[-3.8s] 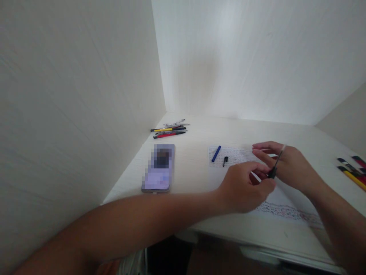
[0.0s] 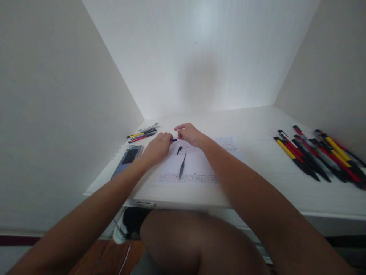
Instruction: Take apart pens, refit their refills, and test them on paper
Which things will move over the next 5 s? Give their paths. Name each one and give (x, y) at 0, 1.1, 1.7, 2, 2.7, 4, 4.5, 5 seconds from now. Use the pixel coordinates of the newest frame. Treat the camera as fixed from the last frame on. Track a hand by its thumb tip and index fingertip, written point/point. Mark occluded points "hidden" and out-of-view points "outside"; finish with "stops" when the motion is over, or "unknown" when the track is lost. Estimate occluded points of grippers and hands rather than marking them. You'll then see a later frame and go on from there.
blue pen barrel: (173, 141) (172, 138) (170, 137) (169, 136) (161, 137) (166, 133) (168, 131) (170, 139)
left hand: (171, 143)/(172, 144) (169, 141)/(171, 140) (168, 140)/(169, 139) (167, 139)/(169, 137) (157, 134)/(156, 126) (159, 136)/(157, 136) (163, 136)/(161, 137) (169, 136)/(172, 136)
right hand: (176, 133)/(173, 132) (174, 132)/(171, 132) (171, 130)/(169, 130) (171, 130)/(167, 131) (174, 124)/(173, 122) (174, 127)/(170, 127) (172, 126)/(173, 125) (167, 131)/(165, 130)

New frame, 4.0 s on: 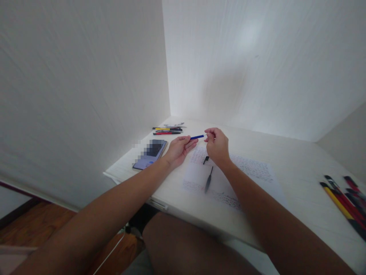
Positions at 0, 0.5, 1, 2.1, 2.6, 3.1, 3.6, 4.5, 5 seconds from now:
blue pen barrel: (197, 137) (201, 137) (200, 145) (193, 142) (197, 143) (204, 145) stops
black pen grip section with refill: (209, 181) (209, 181) (209, 181) (202, 176) (214, 118) (221, 116) (207, 128) (210, 133) (208, 135)
left hand: (190, 138)/(188, 137) (195, 140)/(192, 140) (204, 143)/(205, 143) (195, 139)/(197, 139) (199, 141)/(202, 141) (204, 147)/(209, 147) (205, 146)/(207, 145) (204, 147)/(208, 149) (207, 150)/(205, 149)
right hand: (209, 135)/(205, 133) (207, 133)/(208, 132) (201, 136)/(197, 134) (212, 179)/(210, 175) (209, 128)/(212, 132) (213, 123)/(216, 126) (201, 135)/(203, 135) (208, 128)/(207, 131) (204, 131)/(206, 135)

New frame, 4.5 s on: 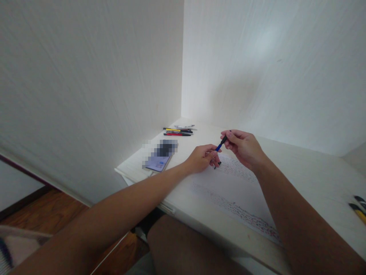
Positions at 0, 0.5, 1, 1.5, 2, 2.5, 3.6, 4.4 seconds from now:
blue pen barrel: (218, 148) (216, 150) (214, 148) (214, 148) (215, 147) (216, 148) (214, 157) (209, 152)
black pen grip section with refill: (225, 138) (223, 139) (222, 140) (223, 140) (222, 141) (221, 142) (222, 142) (214, 135)
left hand: (217, 153)/(221, 154) (220, 155)/(218, 155) (214, 146)/(218, 156) (215, 145)/(218, 155) (214, 145)/(218, 157) (218, 147)/(221, 156) (221, 153)/(219, 160) (216, 146)/(213, 151)
right hand: (224, 133)/(222, 136) (220, 135)/(221, 140) (221, 136)/(222, 139) (223, 136)/(223, 137) (223, 137)/(222, 138) (221, 138)/(221, 139) (221, 136)/(222, 139) (216, 144)/(215, 147)

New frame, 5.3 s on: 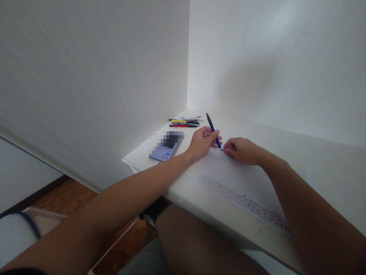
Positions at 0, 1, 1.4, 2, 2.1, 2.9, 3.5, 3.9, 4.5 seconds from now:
black pen grip section with refill: (210, 121) (217, 121) (220, 123) (220, 123) (217, 120) (226, 121) (225, 125) stops
black pen end cap with clip: (225, 150) (216, 150) (216, 149) (216, 149) (215, 151) (216, 154) (218, 148) hidden hidden
left hand: (219, 131)/(215, 134) (223, 134)/(219, 135) (224, 137)/(220, 137) (224, 137)/(219, 139) (221, 134)/(217, 136) (225, 136)/(224, 138) (223, 138)/(222, 141) (223, 140)/(224, 140) (223, 140)/(222, 143)
right hand: (227, 151)/(226, 153) (218, 150)/(218, 144) (219, 150)/(218, 145) (218, 151)/(217, 146) (219, 147)/(216, 140) (225, 137)/(215, 126) (224, 130)/(227, 122) (224, 131)/(223, 131) (222, 131)/(225, 135)

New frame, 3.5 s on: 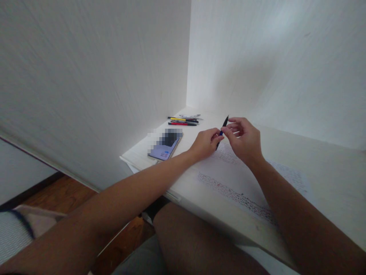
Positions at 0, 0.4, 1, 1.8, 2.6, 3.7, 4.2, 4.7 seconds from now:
blue pen barrel: (220, 136) (221, 135) (220, 136) (229, 134) (231, 137) hidden (295, 181) (292, 183)
black pen grip section with refill: (225, 123) (226, 124) (225, 124) (240, 123) hidden hidden (258, 173) (257, 176)
black pen end cap with clip: (217, 146) hidden hidden (221, 141) (220, 142) hidden (325, 185) (318, 187)
left hand: (223, 137)/(222, 139) (223, 138)/(224, 139) (222, 139)/(221, 142) (229, 146)/(226, 138) (229, 141)/(229, 138) (226, 157)/(228, 155) stops
right hand: (224, 128)/(228, 121) (224, 129)/(223, 129) (222, 130)/(224, 133) (235, 131)/(233, 123) (236, 138)/(233, 134) unknown

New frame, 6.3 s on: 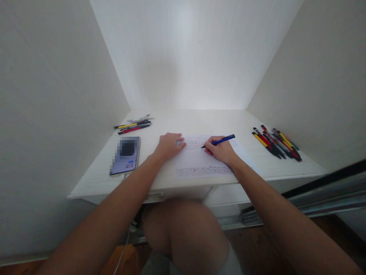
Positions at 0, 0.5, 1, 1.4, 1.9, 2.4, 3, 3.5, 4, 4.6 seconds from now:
blue pen barrel: (222, 140) (223, 139) (226, 138) (242, 145) (270, 141) (273, 152) (271, 158) (281, 156) (301, 148) (305, 150)
black pen grip section with refill: (207, 146) (208, 145) (209, 144) (225, 157) (250, 152) (250, 160) (247, 163) (252, 158) (273, 154) (277, 157)
black pen end cap with clip: (232, 137) (233, 136) (236, 134) (254, 136) (283, 133) (288, 147) (288, 153) (301, 154) (317, 144) (320, 147)
right hand: (206, 144)/(206, 150) (207, 144)/(207, 150) (208, 142)/(208, 148) (222, 148)/(224, 161) (248, 145)/(250, 152) (244, 156)/(247, 161) (244, 162)/(247, 168) (251, 154)/(251, 160) (335, 146)/(294, 151) (328, 143)/(297, 156)

